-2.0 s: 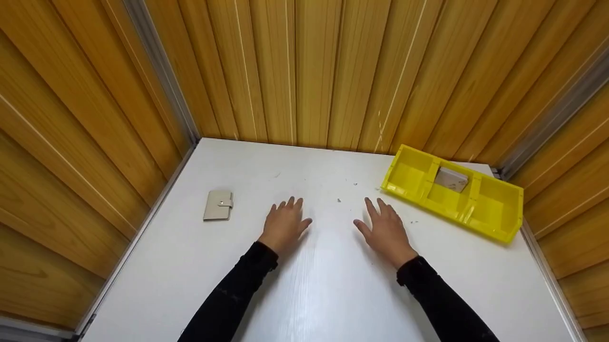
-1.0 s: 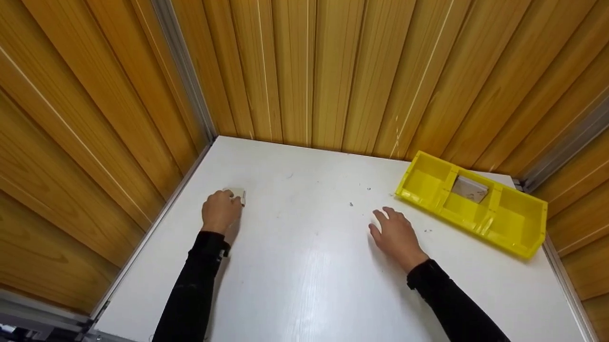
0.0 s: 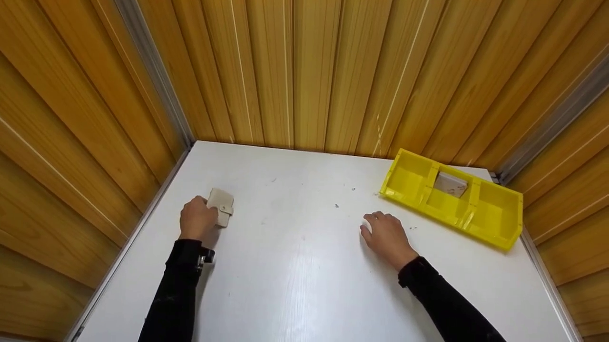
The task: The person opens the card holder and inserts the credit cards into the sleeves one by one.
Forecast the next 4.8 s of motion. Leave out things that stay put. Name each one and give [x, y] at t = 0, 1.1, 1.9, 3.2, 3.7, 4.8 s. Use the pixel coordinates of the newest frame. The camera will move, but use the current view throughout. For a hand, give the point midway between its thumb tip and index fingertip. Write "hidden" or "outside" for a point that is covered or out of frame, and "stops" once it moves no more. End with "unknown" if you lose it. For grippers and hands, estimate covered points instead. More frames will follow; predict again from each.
beige card holder: [220, 207] [283, 204] [329, 218] [349, 221] [348, 222] [347, 226]
left hand: [215, 211] [277, 206] [322, 223] [349, 230] [350, 230] [342, 231]
right hand: [370, 226] [374, 228] [369, 230] [358, 232] [359, 234] [363, 226]

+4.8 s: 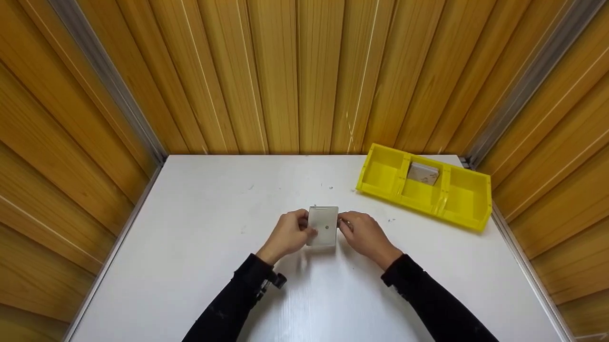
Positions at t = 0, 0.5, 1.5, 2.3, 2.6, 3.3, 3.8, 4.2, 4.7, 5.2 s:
beige card holder: [323, 227] [320, 225] [322, 230] [325, 236] [325, 237] [332, 235] [328, 235] [326, 237] [324, 242] [324, 244]
left hand: [320, 232] [317, 228] [317, 228] [323, 232] [323, 233] [315, 227] [318, 230] [308, 231] [305, 235] [304, 237]
right hand: [342, 224] [339, 224] [337, 230] [337, 233] [337, 234] [352, 232] stops

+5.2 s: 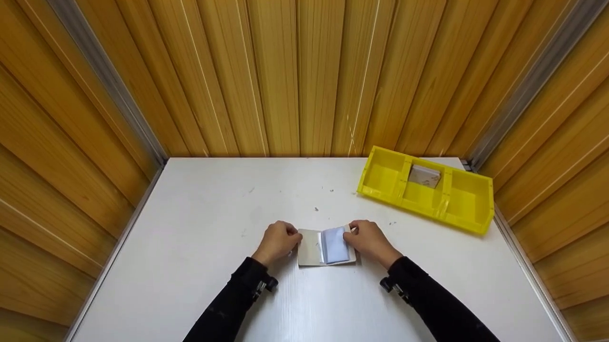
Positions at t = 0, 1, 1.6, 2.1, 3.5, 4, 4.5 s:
left hand: [304, 240] [304, 240] [306, 243] [306, 248] [307, 251] stops
right hand: [352, 236] [345, 235] [347, 235] [348, 234] [320, 231] [319, 239] [331, 240]

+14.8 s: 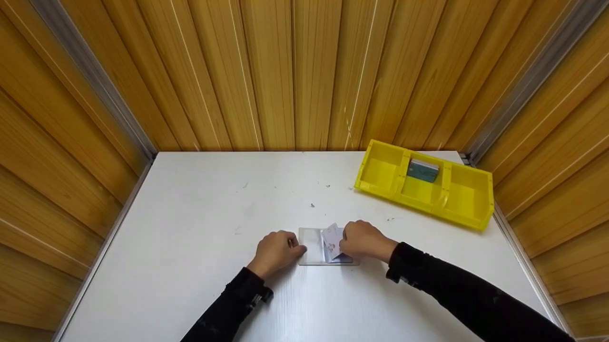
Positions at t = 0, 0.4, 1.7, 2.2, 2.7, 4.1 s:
pale patterned credit card: [333, 241] [333, 241] [329, 241] [323, 243] [319, 242] [316, 242]
right hand: [353, 252] [352, 252] [346, 251] [342, 254] [339, 255] [334, 254]

